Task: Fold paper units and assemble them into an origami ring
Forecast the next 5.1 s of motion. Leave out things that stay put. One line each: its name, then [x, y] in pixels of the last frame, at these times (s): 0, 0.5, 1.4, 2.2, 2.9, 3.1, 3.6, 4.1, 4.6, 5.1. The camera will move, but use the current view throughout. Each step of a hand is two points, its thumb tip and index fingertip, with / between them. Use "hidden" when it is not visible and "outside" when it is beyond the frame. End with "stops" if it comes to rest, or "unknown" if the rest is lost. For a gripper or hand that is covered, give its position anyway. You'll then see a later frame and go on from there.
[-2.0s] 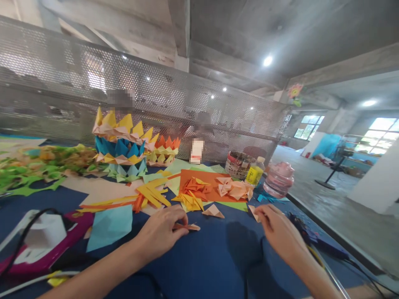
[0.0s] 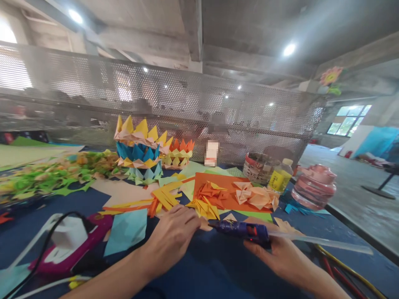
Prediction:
dark blue hot glue gun: [247, 231] [242, 238] [245, 238] [286, 257] [366, 262] stops
folded peach paper unit: [230, 218] [230, 218] [230, 218] [230, 218] [230, 218] [230, 218] [230, 218] [226, 218] [216, 223] [213, 227]
left hand: [197, 224]/[205, 228] [199, 228]/[207, 231] [198, 226]/[205, 232] [198, 222]/[204, 226] [198, 225]/[205, 229] [198, 225]/[203, 230] [198, 225]/[204, 230] [198, 223]/[198, 231] stops
right hand: [245, 239]/[240, 233] [240, 246]/[238, 244] [242, 244]/[244, 246] [287, 255]/[280, 253] [377, 277]/[370, 261] [387, 284]/[372, 262] [246, 223]/[246, 222] [227, 219]/[236, 228] [218, 221]/[220, 230] [215, 225]/[221, 237]

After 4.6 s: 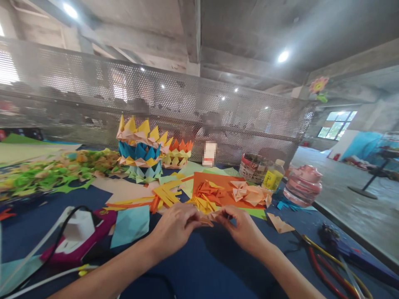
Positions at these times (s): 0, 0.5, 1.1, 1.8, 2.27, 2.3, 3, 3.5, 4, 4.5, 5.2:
chain of peach origami units: [201, 219] [201, 222] [201, 223] [201, 224] [201, 224] [201, 224] [200, 229] [199, 228] [201, 232] stops
folded peach paper unit: [214, 217] [211, 221] [210, 222] [210, 224] [209, 224] [209, 224] [209, 230] [212, 229] [210, 232] stops
left hand: [200, 219]/[198, 225] [200, 220]/[199, 225] [199, 218]/[196, 226] [197, 219]/[197, 227] [196, 219]/[194, 228] [195, 219]/[194, 228] [196, 227]/[198, 237] [203, 228]/[210, 219] [201, 228]/[199, 237] stops
right hand: [216, 214]/[218, 223] [214, 218]/[219, 229] [214, 222]/[216, 228] [213, 223]/[214, 231] [212, 225]/[213, 232] [212, 225]/[213, 232] [206, 232]/[209, 235] [211, 231]/[209, 236] [208, 233]/[208, 238] [206, 236]/[208, 240] [202, 244]/[204, 236]

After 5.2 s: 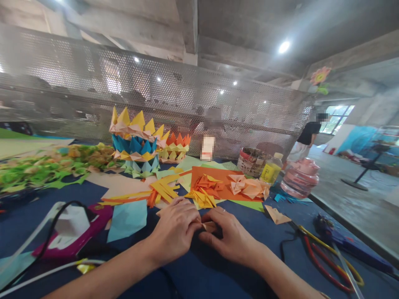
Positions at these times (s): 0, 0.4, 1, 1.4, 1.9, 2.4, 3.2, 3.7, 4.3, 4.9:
chain of peach origami units: [201, 225] [201, 224] [199, 224] [199, 225] [198, 222] [197, 216] [197, 227] stops
folded peach paper unit: [209, 226] [210, 225] [208, 225] [208, 225] [206, 223] [208, 218] [207, 228] stops
folded peach paper unit: [277, 216] [277, 216] [277, 216] [277, 216] [277, 216] [260, 208] [236, 198] [209, 211] [209, 210] [209, 219]
left hand: [198, 219]/[197, 229] [201, 219]/[198, 228] [197, 222]/[197, 228] [197, 223]/[197, 230] [194, 221]/[194, 227] [194, 210]/[197, 209] [202, 209]/[204, 207] [200, 212]/[205, 214] [202, 208]/[205, 196] [203, 220]/[201, 226]
right hand: [200, 236]/[202, 228] [206, 228]/[207, 230] [205, 228]/[206, 230] [205, 228]/[205, 231] [202, 231]/[203, 218] [258, 201]/[258, 200] [240, 189]/[237, 188] [218, 205]/[215, 209] [215, 213]/[209, 208] [213, 213]/[211, 200]

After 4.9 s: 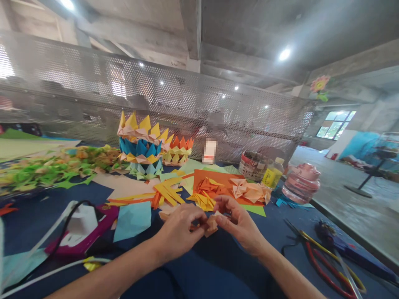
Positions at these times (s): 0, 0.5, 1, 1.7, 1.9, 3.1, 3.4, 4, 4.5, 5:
dark blue hot glue gun: [334, 240] [334, 240] [334, 240] [334, 240] [334, 240] [349, 225] [289, 219] [246, 232] [242, 233] [242, 234]
chain of peach origami units: [203, 229] [204, 228] [167, 217] [201, 228] [202, 226] [205, 227] [205, 225] [165, 210] stops
folded peach paper unit: [211, 231] [211, 230] [210, 230] [209, 230] [209, 229] [211, 229] [210, 227] [209, 220] stops
folded peach paper unit: [211, 222] [219, 211] [233, 213] [231, 219] stops
left hand: [205, 223]/[204, 228] [207, 219]/[208, 218] [203, 233]/[218, 231] [201, 226]/[213, 236] [197, 226]/[207, 236] [208, 231]/[207, 236] [207, 229]/[203, 234] [207, 222]/[208, 227] stops
right hand: [216, 216]/[214, 203] [223, 207]/[222, 212] [235, 208]/[232, 202] [252, 213]/[248, 207] [303, 235]/[294, 226] [345, 232]/[344, 225] [280, 228]/[273, 222] [247, 247]/[243, 228] [242, 247]/[237, 237] [241, 250]/[242, 248]

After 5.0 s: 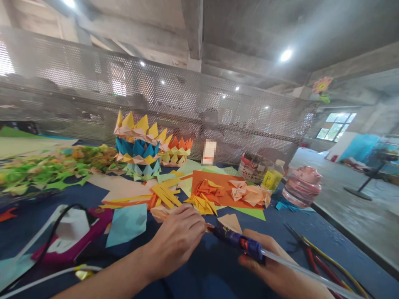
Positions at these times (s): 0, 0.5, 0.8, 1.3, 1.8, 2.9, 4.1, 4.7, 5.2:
dark blue hot glue gun: [241, 242] [246, 244] [250, 248] [302, 249] [339, 248] [335, 249] stops
folded peach paper unit: [229, 223] [229, 223] [229, 223] [229, 223] [229, 223] [226, 220] [213, 233] [211, 234] [210, 234]
right hand: [240, 258]/[240, 255] [244, 261]/[248, 262] [247, 265]/[251, 266] [312, 261]/[299, 245] [338, 254]/[338, 243] [230, 224]/[235, 229] [215, 227]/[213, 237] [214, 230]/[212, 240] [212, 232]/[214, 242]

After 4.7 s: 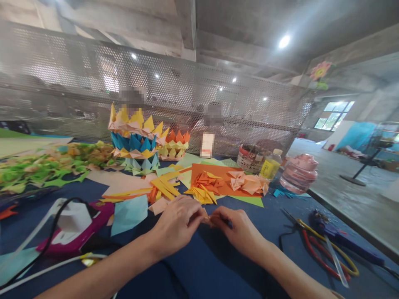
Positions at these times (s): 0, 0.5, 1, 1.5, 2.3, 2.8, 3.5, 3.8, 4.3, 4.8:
chain of peach origami units: [160, 206] [160, 204] [164, 201] [166, 201] [171, 198] [170, 194] [169, 196] [164, 197] stops
folded peach paper unit: [211, 221] [210, 221] [210, 221] [210, 224] [210, 231] [208, 226] [208, 225] [206, 219] stops
left hand: [201, 214]/[204, 221] [201, 214]/[205, 221] [203, 216]/[205, 222] [206, 220]/[203, 227] [204, 224]/[202, 235] [202, 218]/[201, 231] [198, 221]/[201, 231] [194, 214]/[198, 222] [197, 218]/[197, 227] [201, 219]/[198, 227]
right hand: [214, 217]/[213, 226] [212, 219]/[214, 228] [211, 222]/[214, 228] [210, 224]/[210, 230] [213, 226]/[210, 237] [208, 225]/[207, 230] [206, 227]/[205, 231] [206, 228]/[205, 215] [252, 187]/[247, 185] [262, 177]/[273, 168]

